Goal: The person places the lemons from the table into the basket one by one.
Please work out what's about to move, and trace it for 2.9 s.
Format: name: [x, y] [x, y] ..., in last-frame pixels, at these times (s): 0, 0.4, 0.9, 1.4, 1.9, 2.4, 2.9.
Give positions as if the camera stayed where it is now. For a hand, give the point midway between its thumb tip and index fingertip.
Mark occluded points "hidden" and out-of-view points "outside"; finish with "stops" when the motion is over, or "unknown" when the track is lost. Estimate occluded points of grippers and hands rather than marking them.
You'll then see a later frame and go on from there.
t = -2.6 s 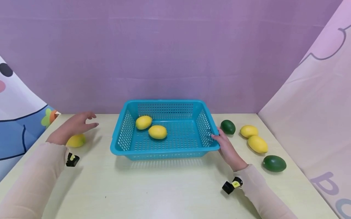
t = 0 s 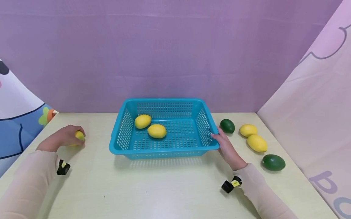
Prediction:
yellow lemon: [78, 137] [77, 135] [78, 128] [83, 119] [89, 111] [96, 104] hidden
left hand: [82, 141] [83, 138] [82, 132] [88, 124] [94, 115] [100, 108] unknown

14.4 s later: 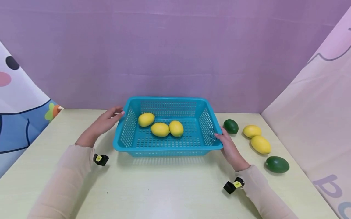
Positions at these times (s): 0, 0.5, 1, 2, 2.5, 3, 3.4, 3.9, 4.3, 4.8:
left hand: [122, 110] [123, 114] [126, 116] [126, 116] unknown
right hand: [215, 129] [215, 129] [216, 129] [220, 126] [231, 120] [233, 112] [227, 113] [224, 118] [224, 120] [225, 123]

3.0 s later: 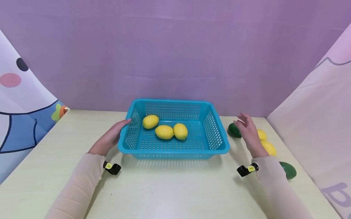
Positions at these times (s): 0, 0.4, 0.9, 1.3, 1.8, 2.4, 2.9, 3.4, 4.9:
dark green lime: [235, 130] [235, 130] [235, 130] [235, 130] [234, 129] [233, 129] [233, 128] [234, 125] [233, 115]
right hand: [238, 116] [232, 116] [229, 121] [229, 123] [230, 126] [230, 127] [231, 127] [231, 124] [230, 116]

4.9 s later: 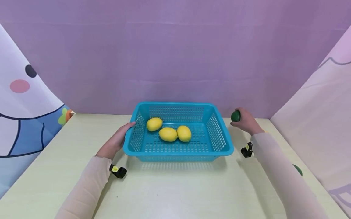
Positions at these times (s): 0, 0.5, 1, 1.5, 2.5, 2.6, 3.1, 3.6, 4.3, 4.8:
dark green lime: [236, 116] [237, 111] [234, 106] [228, 102] [210, 100] [208, 100] [198, 106] [195, 111] [195, 122] [195, 128]
right hand: [233, 117] [233, 111] [230, 106] [224, 102] [206, 101] [204, 101] [194, 107] [191, 113] [192, 123] [192, 129]

